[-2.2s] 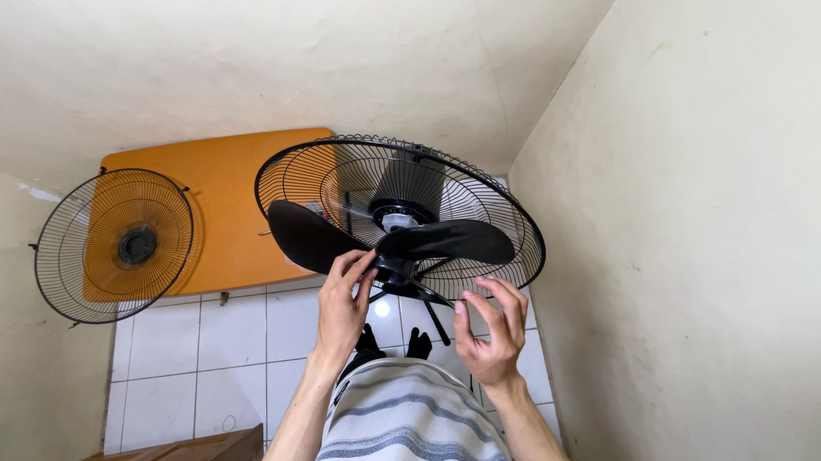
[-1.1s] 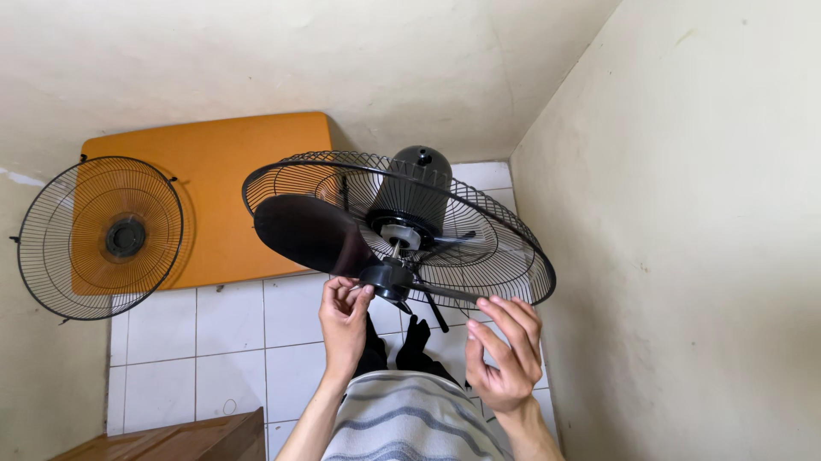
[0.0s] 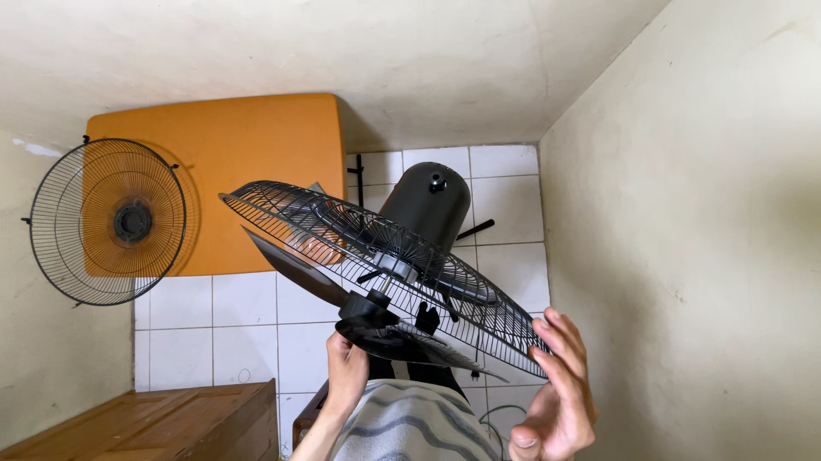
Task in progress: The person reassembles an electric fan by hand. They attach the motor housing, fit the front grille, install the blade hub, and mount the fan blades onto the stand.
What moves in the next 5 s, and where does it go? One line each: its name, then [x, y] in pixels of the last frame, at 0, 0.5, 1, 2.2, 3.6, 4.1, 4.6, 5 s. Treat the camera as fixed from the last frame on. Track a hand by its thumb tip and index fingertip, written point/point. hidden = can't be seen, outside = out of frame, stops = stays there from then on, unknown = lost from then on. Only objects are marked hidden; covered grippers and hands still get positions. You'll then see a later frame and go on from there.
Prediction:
black three-blade fan propeller: [367, 318] [366, 312] [366, 320] [375, 301] [391, 294] [393, 296] [412, 311] [411, 308]
black standing fan with rear grille: [403, 256] [404, 252] [398, 259] [402, 263] [413, 279] stops
left hand: [365, 329]/[375, 333] [371, 318]/[395, 317] [372, 339]/[324, 293] [393, 320]/[365, 291] [409, 321]/[366, 273] [369, 328]/[353, 290] [368, 332]/[348, 300] [375, 325]/[352, 289]
right hand: [525, 430]/[541, 342] [510, 385]/[525, 344] [528, 344]/[532, 331] [535, 348]/[539, 335] [454, 374]/[462, 357] [459, 396]/[458, 388] [478, 348]/[514, 326] [462, 364]/[476, 350]

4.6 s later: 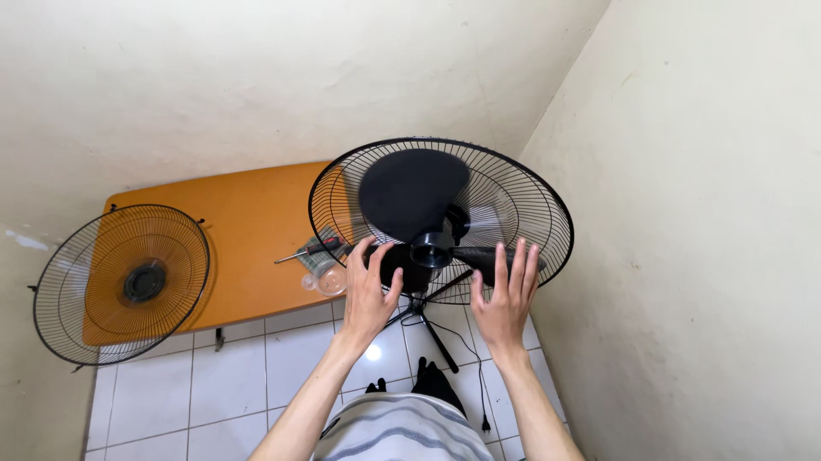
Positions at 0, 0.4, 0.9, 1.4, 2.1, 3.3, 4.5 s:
black three-blade fan propeller: [431, 248] [431, 245] [423, 240] [431, 225] [438, 232] [435, 232] [434, 225]
left hand: [400, 272]/[389, 242] [405, 266]/[392, 230] [405, 251]/[365, 218] [426, 246]/[417, 215] [435, 233]/[425, 215] [433, 241]/[416, 226] [426, 222]/[416, 205]
right hand: [478, 275]/[499, 247] [469, 281]/[478, 263] [451, 255]/[474, 240] [438, 248]/[452, 235] [452, 234]/[464, 219] [445, 234]/[458, 215] [444, 224]/[458, 208]

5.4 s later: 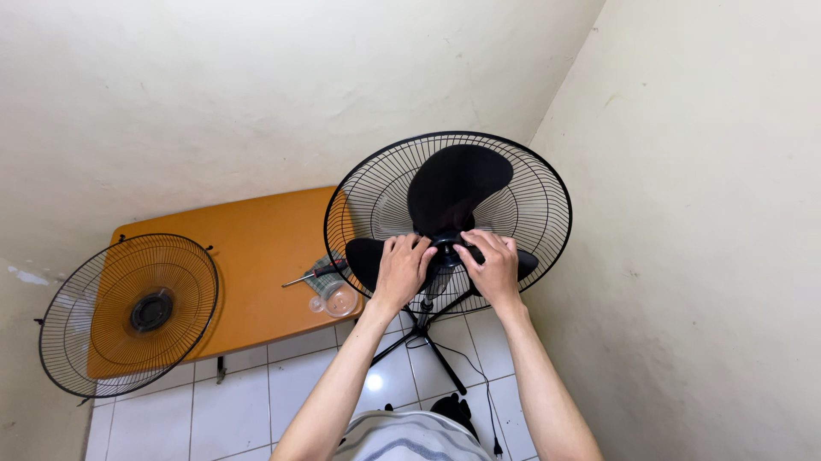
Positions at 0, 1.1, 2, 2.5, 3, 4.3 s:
right hand: [458, 248]/[465, 235] [459, 255]/[470, 240] [448, 255]/[468, 240] [452, 261]/[469, 239] stops

